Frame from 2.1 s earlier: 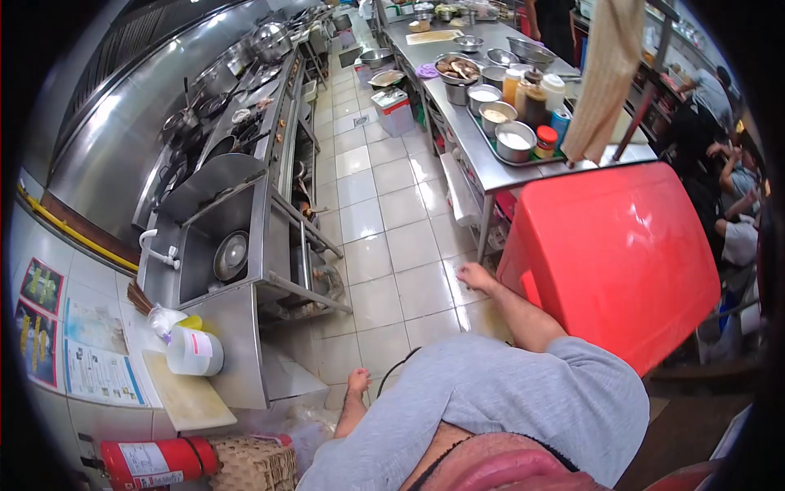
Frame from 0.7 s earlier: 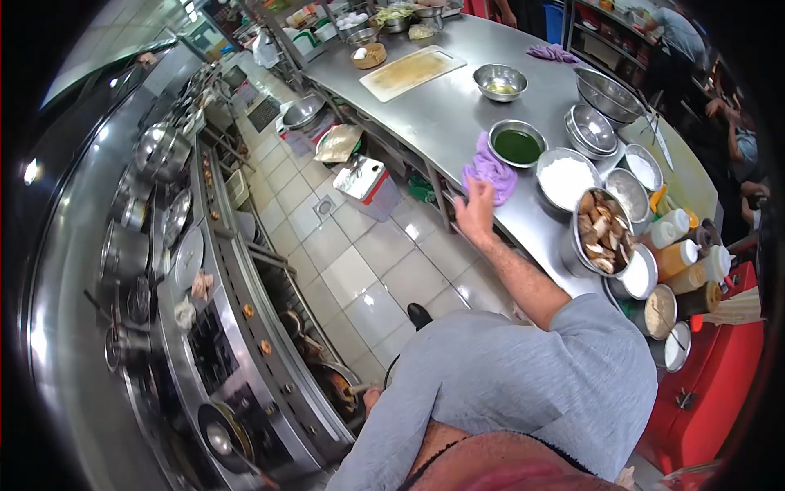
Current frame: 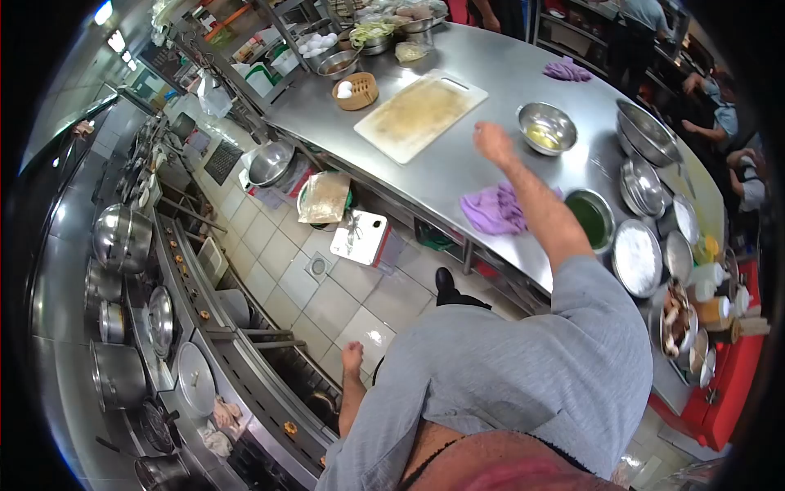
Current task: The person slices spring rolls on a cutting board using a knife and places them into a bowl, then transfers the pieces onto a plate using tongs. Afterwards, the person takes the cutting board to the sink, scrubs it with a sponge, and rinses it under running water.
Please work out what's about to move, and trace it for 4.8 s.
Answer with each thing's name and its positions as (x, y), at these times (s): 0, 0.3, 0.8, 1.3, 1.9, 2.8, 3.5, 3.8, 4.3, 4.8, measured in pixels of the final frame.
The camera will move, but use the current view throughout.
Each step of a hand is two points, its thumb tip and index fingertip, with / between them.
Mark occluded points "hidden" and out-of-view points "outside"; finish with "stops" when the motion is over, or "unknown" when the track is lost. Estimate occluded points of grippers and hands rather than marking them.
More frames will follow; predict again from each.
stained white cutting board with handle slot: (420, 115) (415, 116) (422, 123) (447, 51) (487, 8) (662, 188) outside outside outside outside
purple cloth: (495, 210) (495, 210) (495, 210) (495, 210) (497, 156) (422, 66) (390, 175) hidden hidden hidden
left hand: (360, 345)/(359, 344) (360, 352)/(360, 353) (333, 291)/(333, 292) (437, 178)/(446, 169) (474, 170)/(486, 154) (422, 94)/(419, 81) (575, 315)/(589, 303) outside outside outside
right hand: (477, 136)/(477, 130) (469, 85)/(466, 82) (468, 78)/(466, 74) (477, 11)/(481, 8) (553, 18)/(561, 16) (633, 294)/(656, 308) outside outside outside unknown

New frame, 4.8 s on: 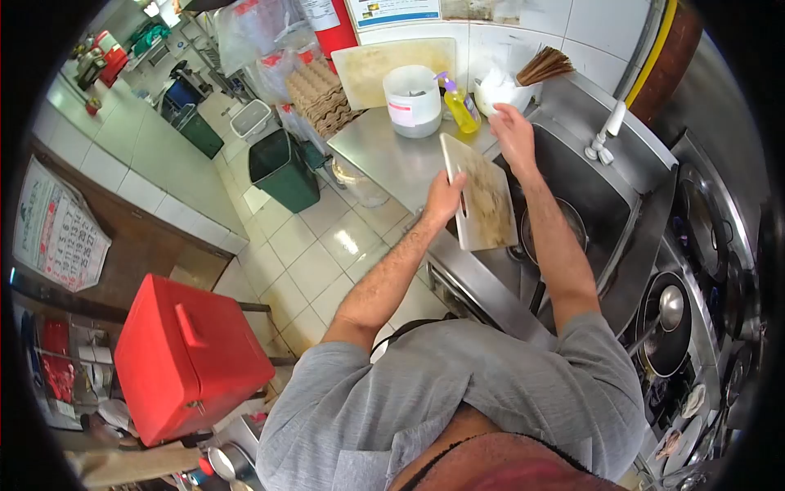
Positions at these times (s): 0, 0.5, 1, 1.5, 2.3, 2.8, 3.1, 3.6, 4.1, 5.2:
stained white cutting board with handle slot: (480, 196) (449, 190) (448, 178) (474, 172) (498, 175) (502, 181) (498, 163) (495, 183) (514, 199) (504, 176)
blue-green scouring sponge: hidden (399, 96) (410, 101) (514, 132) (487, 149) (500, 158) (539, 219) (545, 224) (491, 209) (502, 214)
left hand: (461, 174)/(459, 178) (459, 167)/(458, 166) (452, 154)/(452, 159) (465, 149)/(468, 155) (482, 142)/(487, 145) (487, 144)/(491, 146) (473, 127)/(480, 128) (486, 148)/(490, 151) (505, 175)/(504, 152) (478, 155)/(477, 163)
right hand: (490, 117)/(491, 109) (407, 101)/(396, 93) (406, 100)/(403, 92) (531, 122)/(519, 119) (486, 156)/(495, 148) (500, 165)/(506, 160) (528, 214)/(535, 218) (535, 211)/(539, 217) (484, 218)/(497, 200) (504, 212)/(506, 216)

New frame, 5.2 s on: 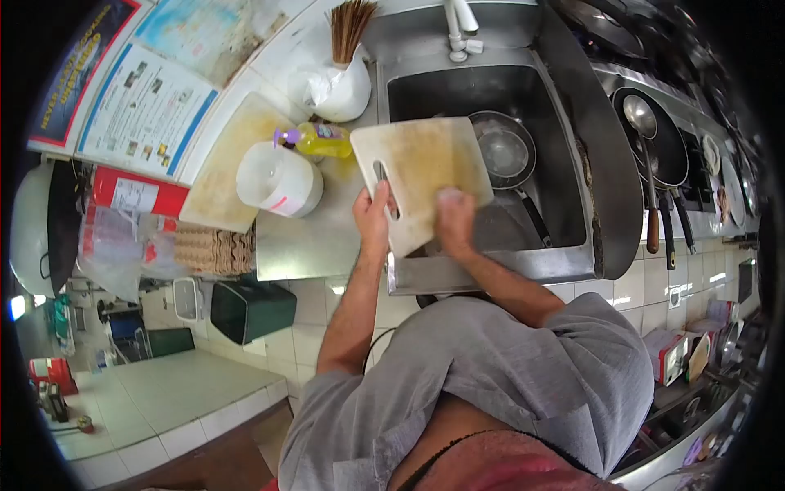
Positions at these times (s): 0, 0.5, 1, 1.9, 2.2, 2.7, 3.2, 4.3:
stained white cutting board with handle slot: (423, 176) (398, 200) (430, 160) (495, 111) (497, 103) (497, 108) (507, 88) (485, 102)
blue-green scouring sponge: (449, 196) (348, 116) hidden hidden hidden hidden hidden hidden
left hand: (383, 182)/(390, 189) (366, 195)/(374, 204) (375, 152)/(383, 161) (467, 79)/(469, 86) (474, 72)/(476, 77) (469, 73)/(471, 82) (499, 57)/(497, 62) (472, 64)/(467, 77)
right hand: (449, 195)/(453, 193) (350, 98)/(349, 92) (420, 47)/(432, 41) (465, 49)/(475, 47) (472, 50)/(478, 49) (483, 94)/(487, 89) (511, 108)/(517, 91) (497, 83)/(504, 82)

